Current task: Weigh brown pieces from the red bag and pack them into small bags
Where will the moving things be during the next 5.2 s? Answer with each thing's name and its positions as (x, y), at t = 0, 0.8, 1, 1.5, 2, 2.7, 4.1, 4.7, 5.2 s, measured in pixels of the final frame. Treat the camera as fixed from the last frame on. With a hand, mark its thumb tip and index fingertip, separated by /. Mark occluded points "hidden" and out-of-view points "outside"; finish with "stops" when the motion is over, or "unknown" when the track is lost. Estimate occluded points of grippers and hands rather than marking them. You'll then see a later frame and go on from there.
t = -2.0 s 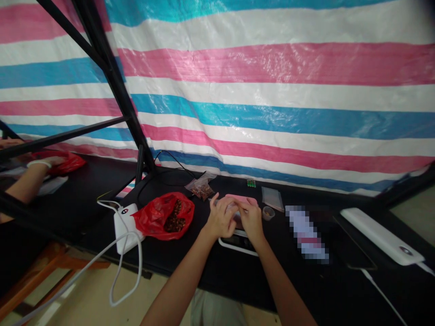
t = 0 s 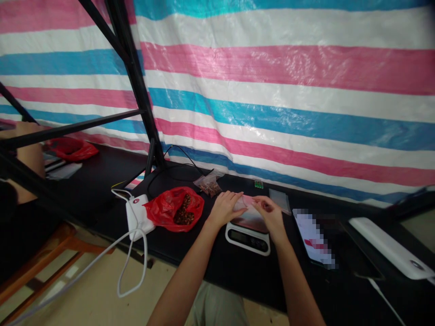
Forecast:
small clear zip bag: (245, 205) (250, 210) (250, 210) (250, 210) (254, 211) (257, 216) (253, 207) (256, 215) (256, 212)
small clear plastic cup: (278, 214) (277, 215) (279, 217) (282, 222) (281, 227) (279, 216) (283, 218) (274, 217) (275, 218)
left hand: (247, 209)/(243, 193) (246, 207)/(244, 188) (203, 229)/(209, 223) (191, 279)/(198, 273) (261, 232)/(260, 203) (259, 235)/(266, 213) (266, 218)/(262, 198) (267, 229)/(265, 198) (266, 228)/(264, 201)
right hand: (254, 202)/(254, 199) (274, 216)/(277, 209) (274, 218)/(277, 209) (274, 221)/(281, 212) (275, 229)/(277, 216) (276, 219)/(274, 206) (279, 217)/(279, 208) (262, 211)/(260, 208) (261, 210)/(259, 203)

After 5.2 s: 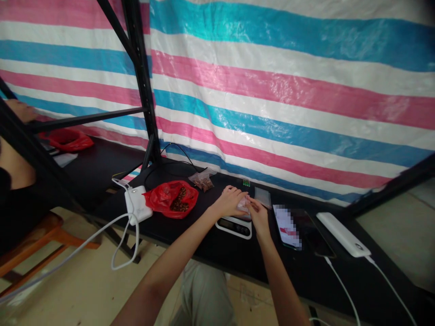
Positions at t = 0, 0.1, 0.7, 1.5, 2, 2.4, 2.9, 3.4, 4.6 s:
small clear plastic cup: (257, 208) (257, 208) (258, 210) (175, 204) (191, 198) (191, 204) (189, 203) (190, 205) (257, 201)
red plastic bag of brown pieces: (173, 199) (173, 199) (173, 199) (175, 199) (179, 202) (180, 204) (177, 208) (175, 208) (169, 210)
left hand: (250, 216)/(249, 195) (251, 217)/(250, 195) (248, 212)/(248, 191) (167, 195)/(170, 184) (180, 192)/(177, 181) (176, 189)/(181, 190) (182, 192)/(188, 193) (181, 188)/(186, 189) (240, 216)/(241, 194)
right hand: (246, 201)/(245, 197) (246, 201)/(245, 198) (256, 215)/(258, 204) (174, 208)/(171, 203) (194, 201)/(191, 198) (195, 204)/(193, 204) (194, 204)/(192, 201) (189, 210)/(188, 201) (255, 205)/(256, 195)

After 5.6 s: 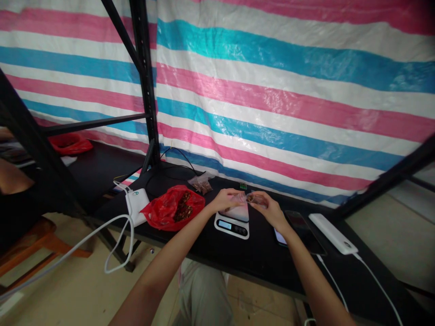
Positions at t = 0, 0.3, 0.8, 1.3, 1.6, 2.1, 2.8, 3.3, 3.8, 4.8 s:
small clear plastic cup: (254, 198) (251, 194) (252, 195) (231, 213) (184, 215) (191, 216) (189, 216) (187, 214) (186, 213) (238, 211)
red plastic bag of brown pieces: (174, 208) (174, 208) (174, 208) (174, 208) (173, 214) (176, 213) (174, 212) (172, 219) (173, 222) (170, 216)
left hand: (244, 205)/(244, 194) (244, 204)/(244, 195) (246, 205)/(245, 193) (208, 192)/(209, 181) (185, 204)/(193, 197) (192, 199)/(197, 196) (195, 193)/(188, 194) (191, 191)/(183, 196) (194, 189)/(186, 193) (184, 181)/(190, 177)
right hand: (252, 204)/(252, 196) (249, 198)/(244, 191) (256, 195)/(245, 186) (223, 217)/(220, 206) (182, 218)/(181, 208) (190, 219)/(188, 210) (188, 221)/(188, 213) (190, 217)/(188, 214) (187, 217)/(187, 208) (230, 214)/(232, 204)

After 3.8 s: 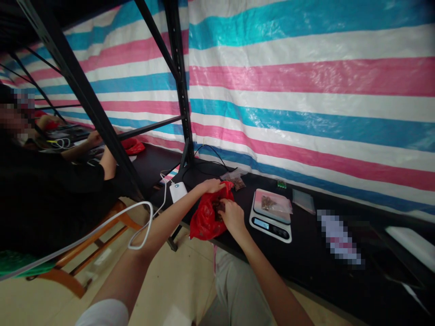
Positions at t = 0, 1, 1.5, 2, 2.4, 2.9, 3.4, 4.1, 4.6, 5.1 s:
small clear zip bag: (275, 205) (275, 205) (280, 204) (281, 205) (285, 193) (280, 189) (271, 203) stops
small clear plastic cup: (220, 206) (277, 210) (310, 211) (300, 206) (301, 191) (296, 183) (285, 206) (215, 204) stops
left hand: (227, 184)/(219, 188) (217, 176)/(223, 172) (285, 214)/(287, 197) (290, 213)/(290, 197) (295, 200)/(293, 191) (291, 194)/(287, 189) (263, 199)/(265, 187) (192, 221)/(192, 208) (201, 217)/(200, 204) (202, 210)/(199, 201)
right hand: (221, 210)/(221, 201) (268, 212)/(269, 201) (304, 212)/(306, 204) (297, 208)/(296, 200) (299, 192)/(292, 183) (300, 186)/(286, 180) (277, 207)/(271, 195) (217, 207)/(212, 201) (217, 209)/(212, 205) (214, 210)/(211, 201)

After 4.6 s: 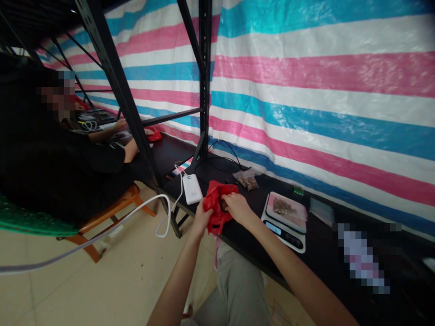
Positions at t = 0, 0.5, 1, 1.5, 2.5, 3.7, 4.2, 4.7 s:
small clear plastic cup: (224, 202) (226, 201) (261, 202) (329, 221) (315, 201) (319, 221) (318, 225) (317, 225)
left hand: (211, 211)/(211, 198) (213, 204)/(209, 195) (210, 202)/(206, 191) (298, 224)/(300, 201) (306, 210)/(304, 196) (256, 186)/(260, 185) (258, 190)/(261, 190) (260, 193)/(263, 194)
right hand: (227, 206)/(223, 201) (224, 206)/(222, 197) (257, 206)/(262, 197) (323, 222)/(329, 215) (319, 205)/(308, 193) (314, 224)/(319, 215) (313, 226)/(319, 216) (312, 227)/(318, 217)

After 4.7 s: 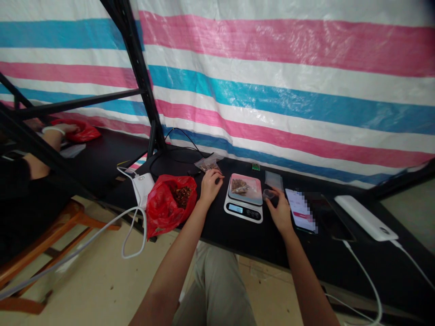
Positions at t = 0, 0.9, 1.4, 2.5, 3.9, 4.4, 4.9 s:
small clear zip bag: (244, 187) (238, 174) (224, 181) (228, 178) (223, 182) stops
left hand: (221, 179)/(224, 179) (216, 172)/(214, 164) (223, 170)/(223, 166) (226, 172)/(228, 174) (216, 171)/(217, 174) (221, 171)/(220, 172) (221, 172)/(221, 174)
right hand: (268, 198)/(272, 188) (240, 170)/(239, 170) (226, 179)/(224, 175) (236, 172)/(235, 169) (231, 174)/(229, 177) stops

